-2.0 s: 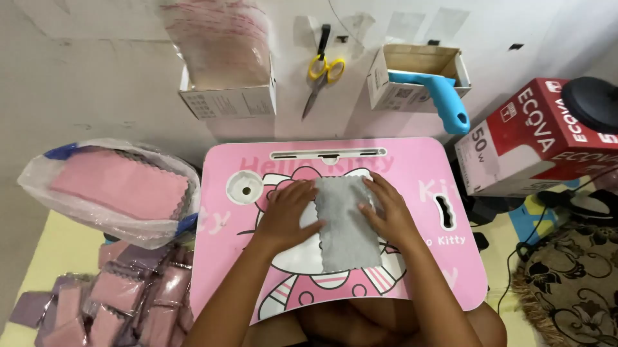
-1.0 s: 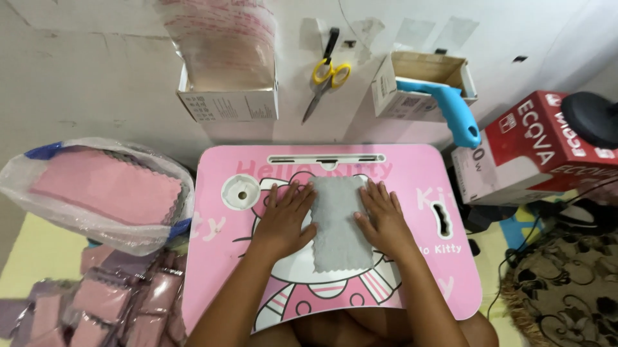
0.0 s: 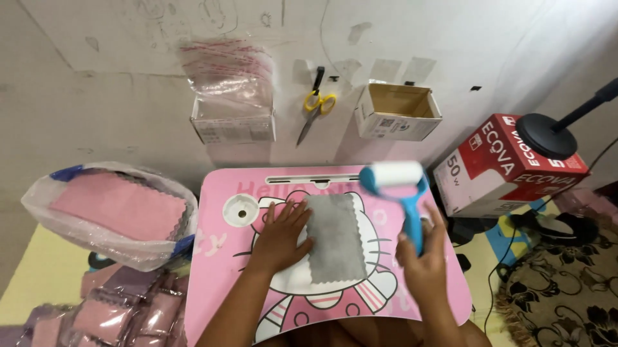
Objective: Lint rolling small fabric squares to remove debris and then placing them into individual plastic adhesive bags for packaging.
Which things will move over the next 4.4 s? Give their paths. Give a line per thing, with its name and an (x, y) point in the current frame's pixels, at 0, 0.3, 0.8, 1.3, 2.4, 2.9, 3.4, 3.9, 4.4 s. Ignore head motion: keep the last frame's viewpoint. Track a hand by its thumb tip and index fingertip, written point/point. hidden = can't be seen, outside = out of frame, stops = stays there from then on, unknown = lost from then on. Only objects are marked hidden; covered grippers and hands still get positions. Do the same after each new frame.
blue lint roller: (405, 200) (365, 257) (348, 215) (359, 230) (344, 207) (367, 277) (345, 228) (348, 225) (338, 262)
left hand: (313, 239)/(310, 210) (314, 239)/(311, 209) (312, 239)/(309, 209) (312, 239)/(309, 210) (311, 240)/(309, 211) (313, 239)/(308, 210) (312, 242)/(307, 209) (300, 229)/(301, 204) (292, 224)/(302, 208)
right hand: (403, 237)/(426, 203) (369, 289)/(370, 260) (352, 238)/(350, 212) (370, 257)/(366, 229) (348, 230)/(348, 209) (379, 305)/(372, 272) (347, 251)/(349, 226) (350, 250)/(352, 226) (343, 291)/(341, 264)

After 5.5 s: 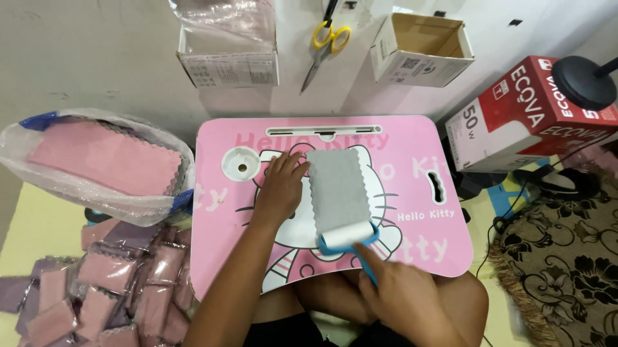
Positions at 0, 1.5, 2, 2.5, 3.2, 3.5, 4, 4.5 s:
blue lint roller: (353, 249) (338, 181) (364, 207) (360, 195) (355, 160) (371, 213) (362, 191) (362, 178)
left hand: (292, 178)/(308, 164) (301, 176)/(303, 159) (312, 188)/(306, 163) stops
right hand: (363, 276)/(356, 245) (342, 209)/(342, 185) (373, 240)/(370, 212) (365, 223)/(363, 198) (361, 180)/(360, 156) (378, 244)/(376, 212) (366, 221)/(365, 194) (369, 202)/(367, 182)

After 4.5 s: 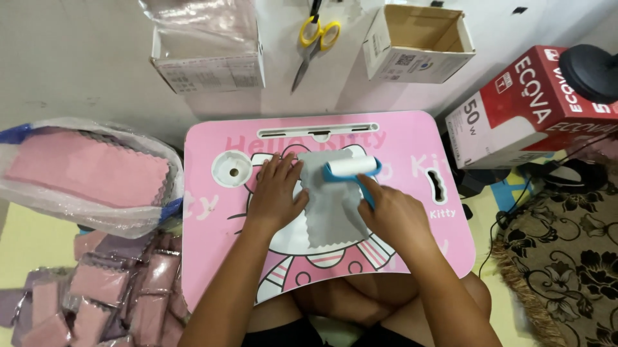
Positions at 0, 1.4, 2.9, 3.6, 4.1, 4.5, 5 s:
blue lint roller: (357, 179) (359, 228) (326, 178) (338, 203) (343, 246) (383, 167) (385, 165)
left hand: (305, 191)/(301, 164) (302, 189)/(300, 164) (286, 176)/(287, 153) (291, 178)/(295, 157) (304, 185)/(302, 166) (313, 202)/(303, 170) (310, 227)/(308, 206)
right hand: (364, 205)/(362, 183) (366, 257)/(365, 227) (329, 201)/(330, 180) (347, 235)/(346, 207) (349, 283)/(348, 250) (382, 190)/(388, 169) (362, 228)/(369, 215)

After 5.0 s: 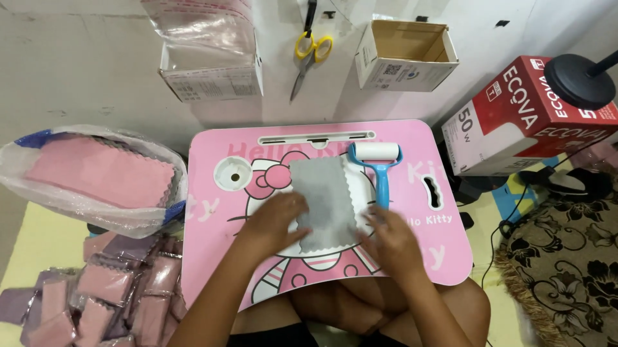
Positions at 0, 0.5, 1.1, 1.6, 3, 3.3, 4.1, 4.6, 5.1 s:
grey and pink fabric square: (323, 203) (320, 212) (319, 210) (320, 191) (318, 182) stops
blue lint roller: (380, 168) (380, 168) (380, 168) (380, 168) (378, 161) (381, 164) (352, 183) (339, 186) (353, 176)
left hand: (307, 228)/(306, 208) (295, 261)/(290, 262) (296, 249)/(293, 250) (297, 189)/(298, 188) (170, 238)/(158, 263) (291, 171)/(289, 185) (286, 181)/(297, 181) (271, 177)/(281, 159) (275, 173)/(288, 161)
right hand: (358, 229)/(364, 216) (345, 261)/(347, 251) (350, 254)/(347, 248) (351, 184)/(346, 179) (369, 188)/(378, 176) (367, 189)/(380, 173) (374, 186)/(357, 183) (364, 192)/(345, 187) (379, 184)/(360, 177)

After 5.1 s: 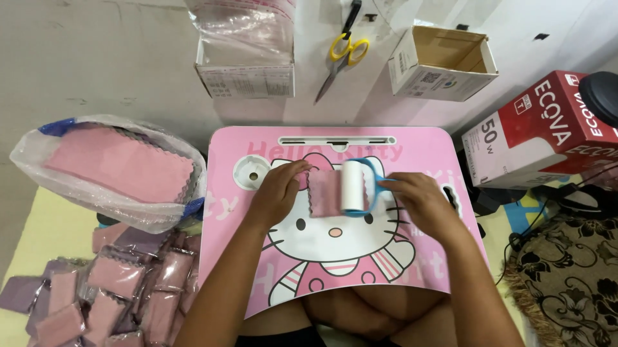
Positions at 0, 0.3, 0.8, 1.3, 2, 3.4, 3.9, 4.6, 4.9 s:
grey and pink fabric square: (335, 193) (339, 192) (339, 193) (339, 193) (337, 192) (332, 191) (332, 195) (345, 203) (340, 206)
blue lint roller: (374, 185) (346, 185) (392, 188) (335, 184) (354, 186) (401, 176) stops
left hand: (296, 178)/(308, 166) (291, 169)/(305, 165) (309, 187)/(315, 187) (292, 175)/(304, 172) (297, 178)/(304, 169) (307, 218)/(313, 214) (308, 218)/(313, 212) (317, 187)/(321, 179) (315, 218)/(317, 195)
right hand: (400, 194)/(381, 186) (368, 190)/(351, 187) (416, 197)/(401, 190) (359, 188)/(342, 186) (382, 189)/(361, 188) (352, 219)/(353, 210) (351, 220)/(352, 208) (373, 186)/(385, 158) (393, 192)/(416, 175)

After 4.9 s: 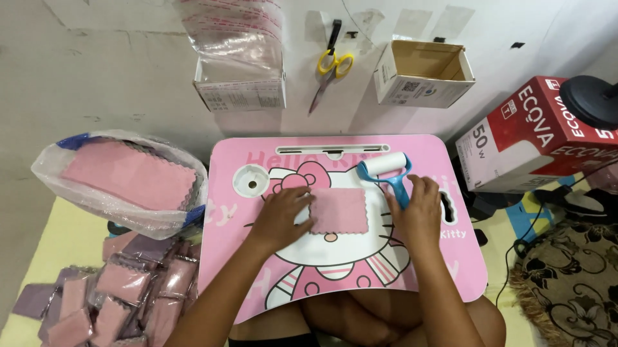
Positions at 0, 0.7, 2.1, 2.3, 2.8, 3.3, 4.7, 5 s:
grey and pink fabric square: (338, 211) (339, 211) (337, 210) (340, 210) (341, 211) (330, 211) (323, 224) (324, 218)
blue lint roller: (392, 179) (384, 203) (375, 202) (390, 202) (385, 204) (395, 178) stops
left hand: (312, 222)/(314, 199) (314, 226)/(316, 204) (315, 224)/(321, 205) (313, 223)/(320, 202) (313, 222)/(321, 203) (312, 239)/(309, 217) (291, 245)/(303, 245) (302, 249)/(304, 233)
right hand: (388, 195)/(410, 178) (410, 210)/(394, 206) (398, 206)/(383, 203) (411, 208)/(397, 204) (404, 208)/(391, 206) (398, 195)/(399, 179) (338, 261)/(339, 241) (345, 238)/(338, 231)

